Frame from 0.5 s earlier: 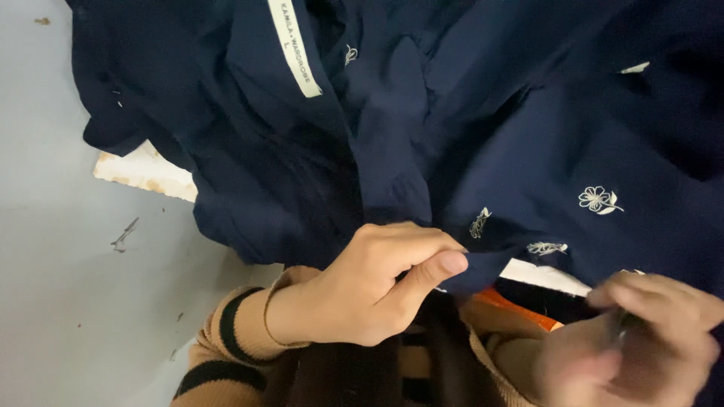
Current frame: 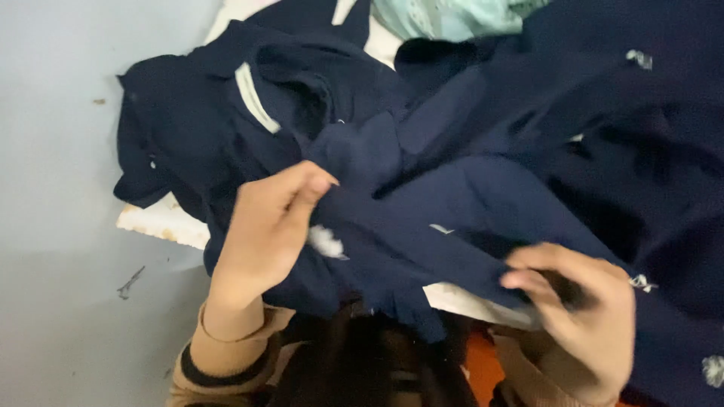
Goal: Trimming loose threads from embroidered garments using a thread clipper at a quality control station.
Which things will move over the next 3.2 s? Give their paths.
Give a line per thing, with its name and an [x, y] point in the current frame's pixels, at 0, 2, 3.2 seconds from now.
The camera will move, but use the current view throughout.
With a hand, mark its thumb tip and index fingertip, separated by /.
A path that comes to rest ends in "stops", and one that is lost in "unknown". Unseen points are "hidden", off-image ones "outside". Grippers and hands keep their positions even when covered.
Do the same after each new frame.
navy embroidered shirt: [424, 187] [423, 185] [402, 181]
dark thread clipper: [565, 291] [518, 369] [516, 362]
left hand: [319, 176]/[336, 201] [435, 282]/[440, 290] [441, 276]/[438, 279]
right hand: [503, 265]/[506, 271] [499, 348]/[511, 302] [449, 375]/[505, 311]

